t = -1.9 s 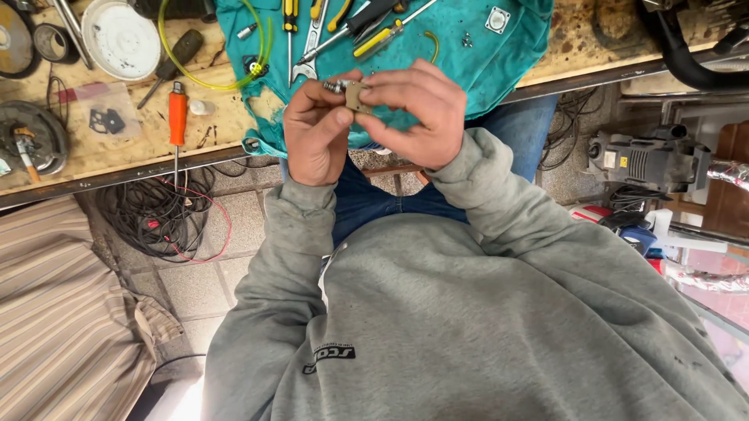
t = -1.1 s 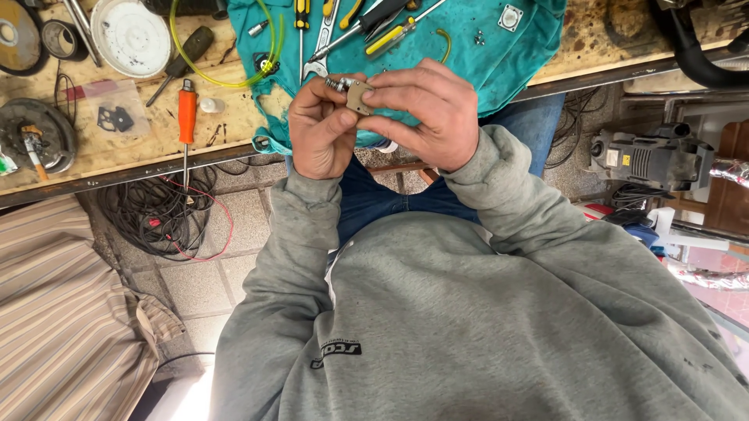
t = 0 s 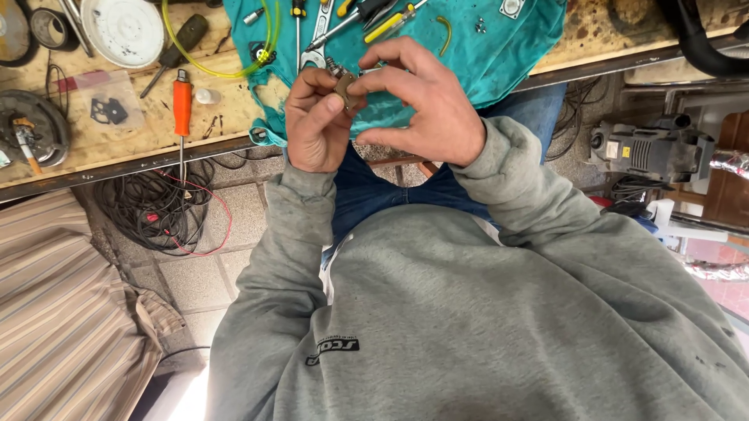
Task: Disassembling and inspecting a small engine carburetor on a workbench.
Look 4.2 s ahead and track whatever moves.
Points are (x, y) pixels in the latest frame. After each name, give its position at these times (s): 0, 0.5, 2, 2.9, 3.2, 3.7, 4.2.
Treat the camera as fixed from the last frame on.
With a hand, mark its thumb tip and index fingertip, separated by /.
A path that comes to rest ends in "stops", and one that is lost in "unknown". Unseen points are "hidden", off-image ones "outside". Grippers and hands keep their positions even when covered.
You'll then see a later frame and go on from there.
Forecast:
metal carburetor body: (379, 87) (379, 87) (399, 107) (406, 106) (405, 100) stops
carburetor cover with tan gasket and spring screw: (345, 89) (339, 89) (361, 92) (387, 104) (385, 99) stops
left hand: (336, 101)/(331, 84) (326, 103)/(322, 83) (351, 108)/(342, 82) (375, 124)/(370, 94) (374, 121)/(369, 86) (376, 117)/(376, 82) (382, 115)/(386, 79)
right hand: (361, 142)/(358, 92) (383, 105)/(387, 58) (396, 135)/(403, 98) (395, 133)/(408, 99) (391, 130)/(406, 95) stops

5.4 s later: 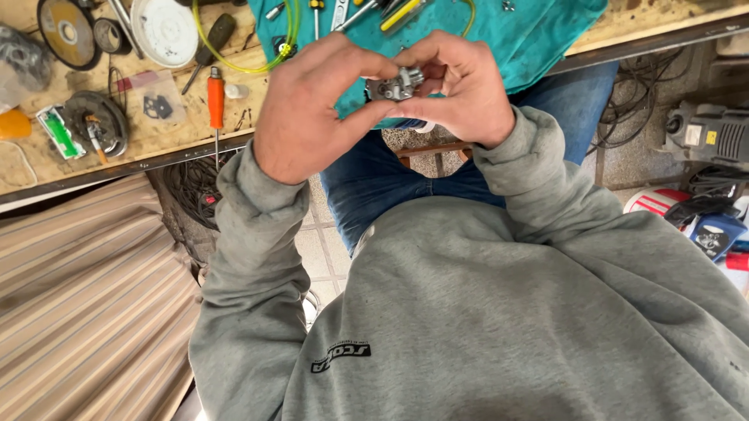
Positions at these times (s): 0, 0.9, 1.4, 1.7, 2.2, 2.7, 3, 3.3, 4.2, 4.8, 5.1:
metal carburetor body: (397, 85) (405, 72) (406, 62) (405, 59) (395, 58) (400, 56) (401, 55) (405, 55) (419, 79) (426, 99) (440, 121)
left hand: (395, 105)/(390, 73) (393, 100)/(388, 78) (398, 100)/(391, 64) (394, 94)/(387, 60) (392, 85)/(381, 62) (394, 77)/(392, 64) (396, 76)/(392, 66) (398, 80)/(397, 64) (408, 107)/(412, 106) (412, 127)/(397, 124) (428, 162)/(406, 149)
right hand: (395, 114)/(401, 69) (404, 105)/(408, 56) (405, 91)/(409, 51) (401, 92)/(407, 43) (420, 77)/(425, 64) (422, 72)/(429, 56) (425, 68)/(429, 53) (420, 79)/(430, 61) (429, 109)/(453, 77) (444, 128)/(470, 85) (461, 158)/(482, 98)

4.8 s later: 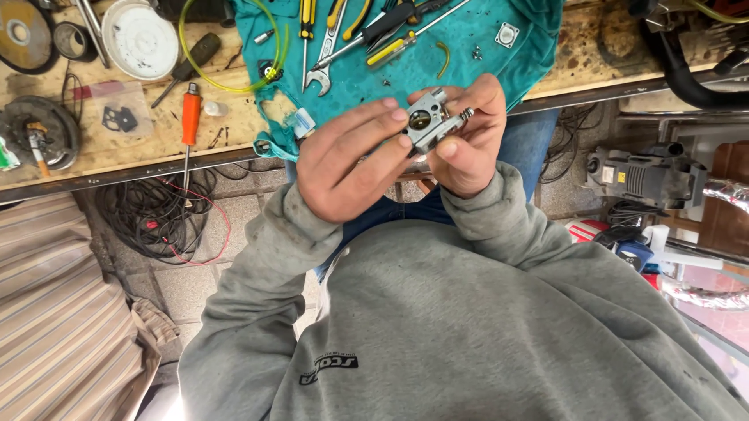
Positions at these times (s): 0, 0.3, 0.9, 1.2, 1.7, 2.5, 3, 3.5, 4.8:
metal carburetor body: (427, 120) (440, 141) (441, 152) (440, 151) (412, 100) (397, 91) (388, 89) (386, 90) (399, 85)
left hand: (415, 145)/(406, 140) (431, 176)/(417, 163) (414, 177)/(415, 176) (412, 176)/(412, 172) (391, 128)/(387, 104) (380, 111)/(378, 92) (372, 109)/(370, 93) (374, 114)/(366, 89) (387, 112)/(378, 85)
right hand: (440, 147)/(462, 112) (453, 175)/(471, 123) (458, 180)/(471, 133) (459, 179)/(473, 130) (432, 106)/(439, 78) (413, 88)/(418, 77) (403, 85)/(405, 77) (401, 92)/(410, 76) (394, 117)/(428, 78)

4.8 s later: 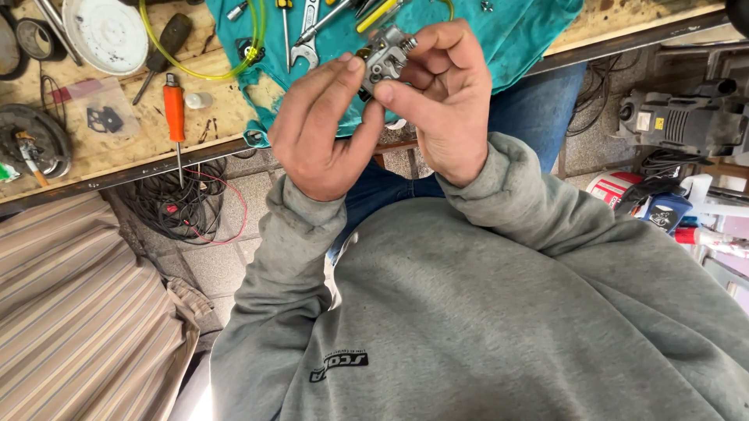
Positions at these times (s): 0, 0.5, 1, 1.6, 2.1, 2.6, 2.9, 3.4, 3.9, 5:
metal carburetor body: (385, 61) (384, 59) (389, 61) (390, 55) (420, 35) (418, 28) (419, 27) (407, 25) (391, 34) (385, 33)
left hand: (375, 93)/(358, 64) (379, 89)/(359, 67) (384, 94)/(366, 71) (220, 109)/(206, 98) (273, 81)/(267, 69) (357, 72)/(356, 66) (360, 74)/(358, 60) (390, 61)/(379, 41) (372, 69)/(374, 50) (373, 53)/(367, 41)
right hand: (384, 99)/(420, 49) (382, 95)/(411, 18) (398, 80)/(394, 61) (396, 78)/(399, 27) (424, 55)/(431, 0) (420, 51)/outside (417, 59)/outside (411, 53)/(429, 5) (398, 63)/(418, 30) (392, 47)/(402, 40)

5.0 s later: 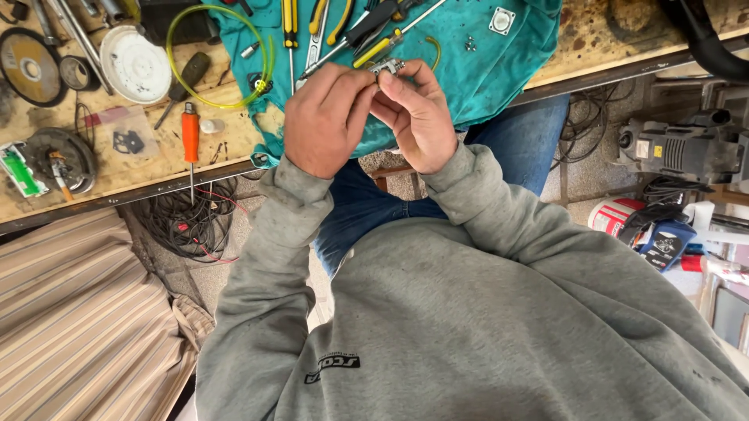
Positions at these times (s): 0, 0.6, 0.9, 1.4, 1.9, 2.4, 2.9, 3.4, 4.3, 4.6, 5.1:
metal carburetor body: (385, 69) (371, 81) (369, 83) (373, 87) (369, 83) (375, 81) (379, 71) (370, 82) (372, 83) (368, 81) (364, 84)
short yellow and black screwdriver: (290, 37) (290, 37) (290, 37) (280, 25) (330, 51) (359, 67) (366, 51) (347, 76) (350, 65) (346, 56) (351, 76)
left hand: (374, 86)/(369, 76) (313, 74)/(305, 60) (286, 27)/(273, 12) (292, 19)/(275, 8) (345, 69)/(317, 19) (367, 80)/(373, 38) (372, 64)/(379, 23) (332, 66)/(359, 61) (325, 35)/(348, 26) (307, 17)/(350, 36) (325, 65)/(352, 55)
right hand: (392, 80)/(400, 75) (386, 83)/(395, 77) (384, 84)/(394, 79) (385, 84)/(391, 80) (381, 82)/(388, 80) stops

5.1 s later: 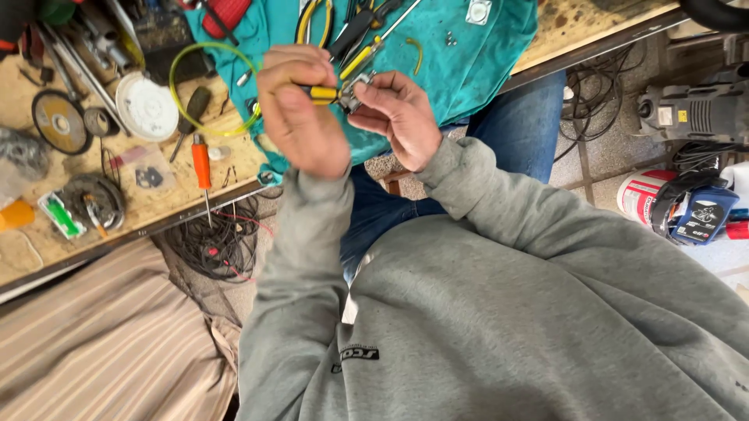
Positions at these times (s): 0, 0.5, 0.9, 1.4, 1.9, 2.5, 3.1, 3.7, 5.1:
metal carburetor body: (353, 94) (352, 92) (360, 81) (362, 81) (361, 86) (364, 81) (363, 81) (357, 89) (360, 91)
short yellow and black screwdriver: (322, 94) (318, 84) (319, 74) (319, 56) (342, 68) (337, 63) (334, 69) (321, 67) (317, 74)
left hand: (291, 89)/(318, 74) (287, 79)/(315, 53) (296, 76)/(303, 46) (309, 63)/(313, 33) (313, 39)/(355, 21) (305, 39)/(346, 10) (304, 64)/(315, 24) (294, 66)/(316, 39) (276, 45)/(315, 17)

